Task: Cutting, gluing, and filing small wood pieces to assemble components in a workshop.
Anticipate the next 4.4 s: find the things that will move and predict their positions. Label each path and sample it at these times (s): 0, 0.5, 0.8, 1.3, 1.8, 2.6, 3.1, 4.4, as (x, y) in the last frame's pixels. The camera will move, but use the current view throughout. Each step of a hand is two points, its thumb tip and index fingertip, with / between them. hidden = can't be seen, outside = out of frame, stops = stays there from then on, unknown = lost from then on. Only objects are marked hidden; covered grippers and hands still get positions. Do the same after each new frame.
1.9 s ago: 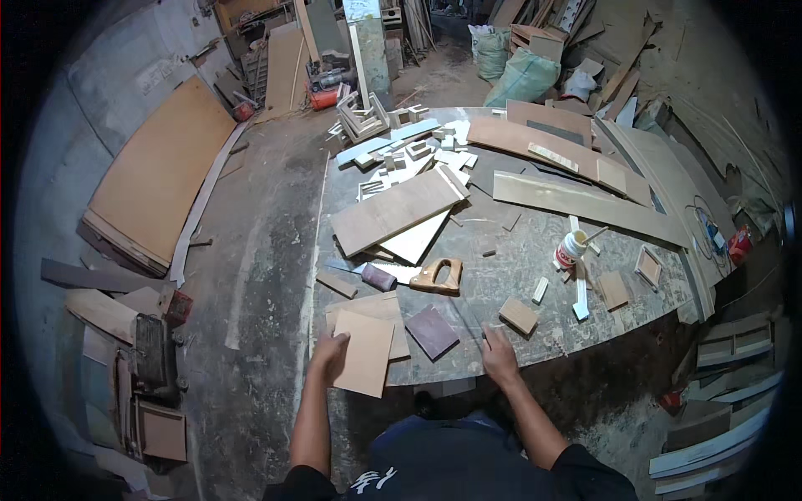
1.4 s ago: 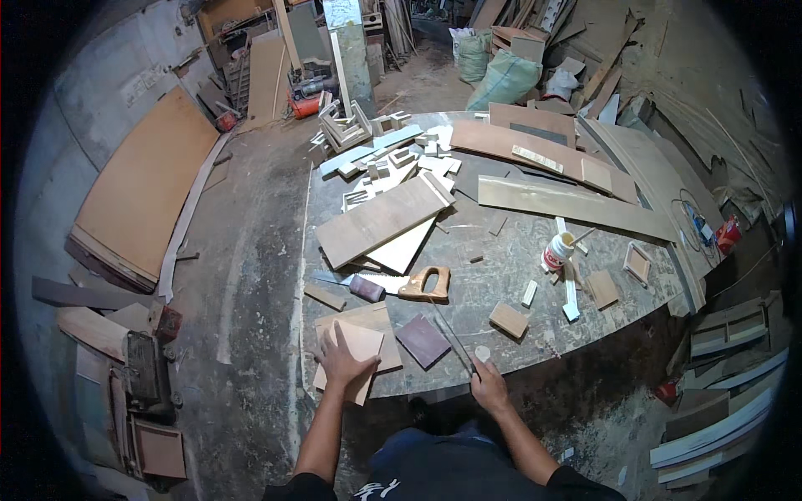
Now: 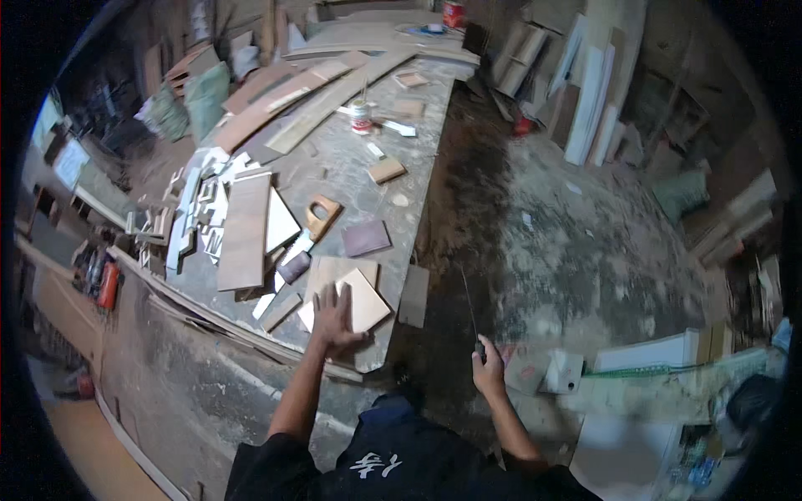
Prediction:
square light plywood panel: (348, 307) (351, 300) (352, 300) (354, 305) (355, 306) (362, 313) (367, 318) (372, 318)
long metal file with dark handle: (474, 318) (500, 446) (492, 446) (453, 397) (427, 385) (422, 381) (402, 344) (389, 320)
right hand: (476, 354)/(481, 337) (486, 460)/(498, 449) (478, 460)/(493, 454) (435, 422)/(451, 411) (407, 413)/(425, 402) (399, 411)/(418, 401) (389, 380)/(404, 362) (364, 351)/(386, 335)

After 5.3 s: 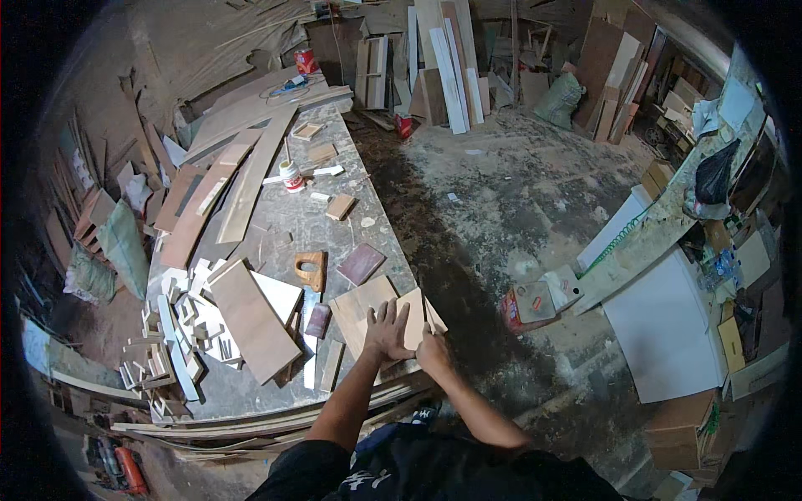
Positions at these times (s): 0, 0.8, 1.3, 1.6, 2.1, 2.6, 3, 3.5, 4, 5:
long metal file with dark handle: (425, 309) (426, 308) (431, 313) (432, 316) (433, 323) (437, 326) (441, 329) (443, 332) (449, 338) (430, 299)
right hand: (424, 342)/(430, 323) (422, 341)/(430, 328) (427, 344)/(435, 330) (431, 345)/(434, 338) (433, 355)/(436, 347) (435, 354)/(437, 345) (439, 357)/(440, 355) (442, 361)/(441, 362) (450, 360)/(451, 364) (444, 314)/(440, 315)

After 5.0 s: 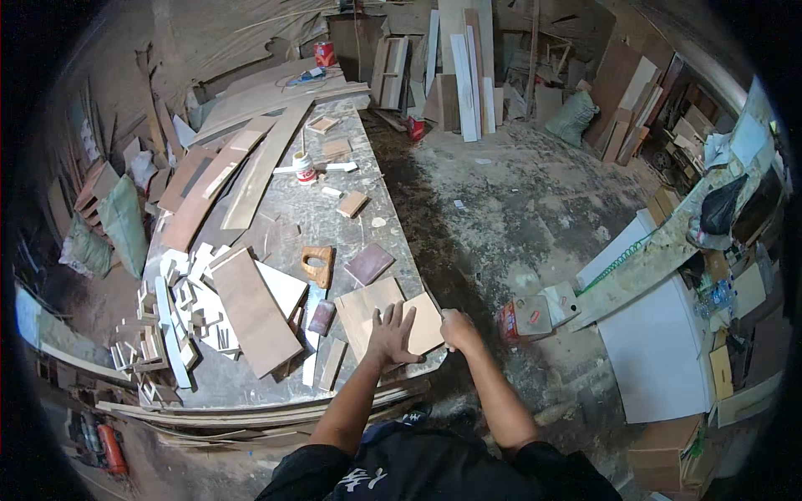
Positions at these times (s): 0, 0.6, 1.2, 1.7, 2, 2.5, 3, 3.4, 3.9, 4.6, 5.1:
square light plywood panel: (410, 327) (410, 327) (412, 327) (411, 327) (416, 327) (412, 326) (412, 327) (412, 327) (410, 327) (407, 330) (373, 323)
long metal file with dark handle: (436, 304) (435, 305) (437, 308) (435, 312) (443, 314) (441, 315) (445, 323) (448, 331) (455, 348) (444, 285) (375, 270)
left hand: (419, 359)/(412, 308) (419, 360)/(411, 309) (420, 362)/(412, 308) (416, 360)/(411, 308) (422, 359)/(415, 306) (419, 360)/(411, 307) (418, 360)/(409, 307) (418, 360)/(409, 308) (418, 361)/(409, 309) (420, 359)/(411, 307) (409, 334)/(361, 315)
right hand: (449, 321)/(444, 322) (447, 325)/(441, 331) (449, 331)/(446, 337) (445, 330)/(441, 331) (453, 330)/(448, 331) (447, 331)/(446, 331) (453, 340)/(451, 339) (457, 346)/(454, 345) (458, 366)/(457, 367) (459, 316)/(464, 304) (401, 280)/(397, 270)

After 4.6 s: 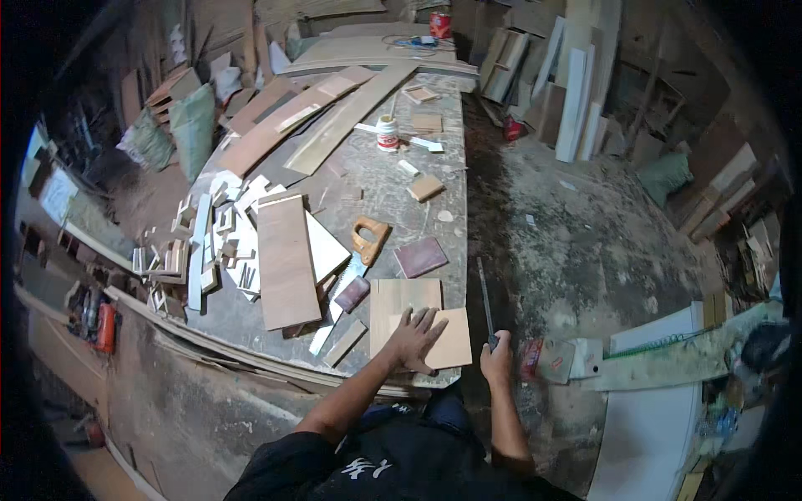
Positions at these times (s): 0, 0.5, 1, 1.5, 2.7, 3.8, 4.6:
square light plywood panel: (431, 339) (401, 318) (402, 322) stops
long metal file with dark handle: (486, 307) (424, 265) (397, 245) (411, 256) (411, 256) (411, 256) (400, 249)
small flat rectangular wood block: hidden hidden hidden hidden (197, 255) (352, 323) (376, 334)
left hand: (432, 372)/(445, 318) (431, 343)/(392, 306) (434, 339)/(392, 305) (324, 361)/(295, 353) (202, 271)/(205, 269) (356, 334)/(366, 328) (377, 339)/(380, 344)
right hand: (487, 344)/(497, 335) (446, 286)/(446, 274) (417, 282)/(413, 266) (405, 343)/(391, 313) (406, 334)/(396, 308) (400, 330)/(396, 300) (425, 267)/(426, 257)

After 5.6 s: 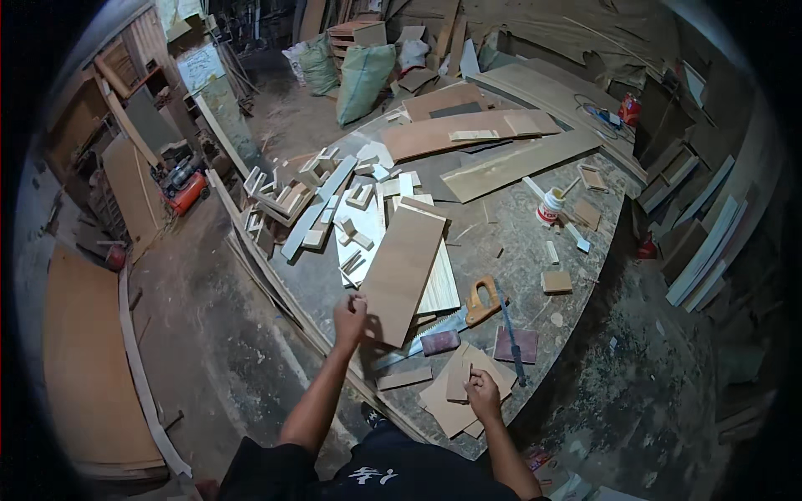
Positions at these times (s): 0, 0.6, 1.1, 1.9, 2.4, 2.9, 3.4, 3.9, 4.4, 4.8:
small U-shaped wooden assembly: (360, 195) (361, 197) (359, 197) (457, 350) (463, 384) (470, 376) (470, 387) (462, 372) stops
left hand: (362, 300)/(364, 300) (373, 218)/(370, 207) (368, 205)/(365, 194) (446, 345)/(455, 341) (455, 367)/(457, 374) (457, 356)/(463, 375) (434, 363)/(446, 370) (434, 343)/(439, 353) (429, 343)/(434, 350) (452, 352)/(451, 360)
right hand: (465, 383)/(471, 373) (469, 392)/(471, 386) (471, 392)/(471, 387) (473, 358)/(475, 340) (462, 381)/(461, 372) (467, 370)/(466, 364) (493, 353)/(485, 365) (504, 355)/(493, 359) (486, 370)/(488, 368) (462, 380)/(465, 385)

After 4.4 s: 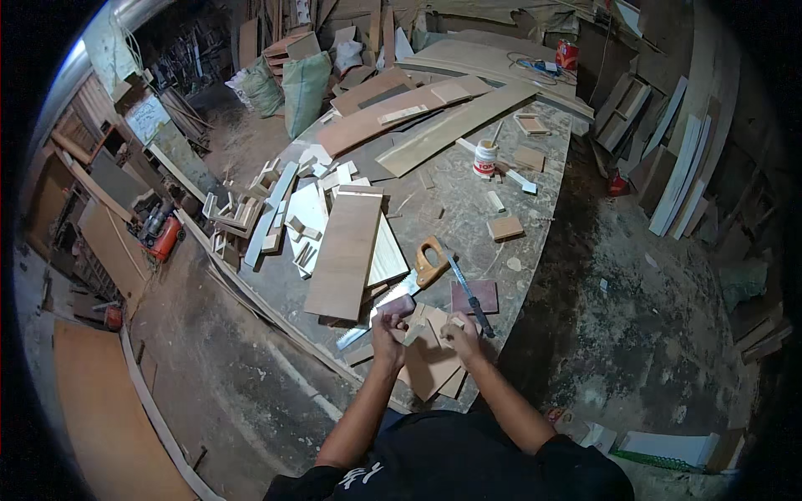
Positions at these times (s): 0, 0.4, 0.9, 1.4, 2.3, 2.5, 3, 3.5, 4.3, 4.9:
small U-shaped wooden assembly: (415, 331) (412, 330) (415, 330) (414, 327) (384, 315) (387, 317) (418, 336) (408, 345) (286, 288) hidden
left hand: (381, 310)/(387, 315) (398, 312)/(401, 320) (396, 312)/(406, 326) (393, 308)/(404, 323) (363, 302)/(378, 307) (369, 310)/(383, 306) (415, 333)/(417, 328) (403, 355)/(409, 361) (294, 288)/(290, 294) (308, 261)/(288, 240)
right hand: (445, 326)/(446, 323) (417, 338)/(425, 344) (426, 336)/(430, 341) (423, 333)/(427, 339) (463, 315)/(460, 312) (456, 319)/(456, 312) (433, 350)/(437, 330) (407, 352)/(411, 331) (386, 349)/(392, 334) (428, 363)/(441, 354)

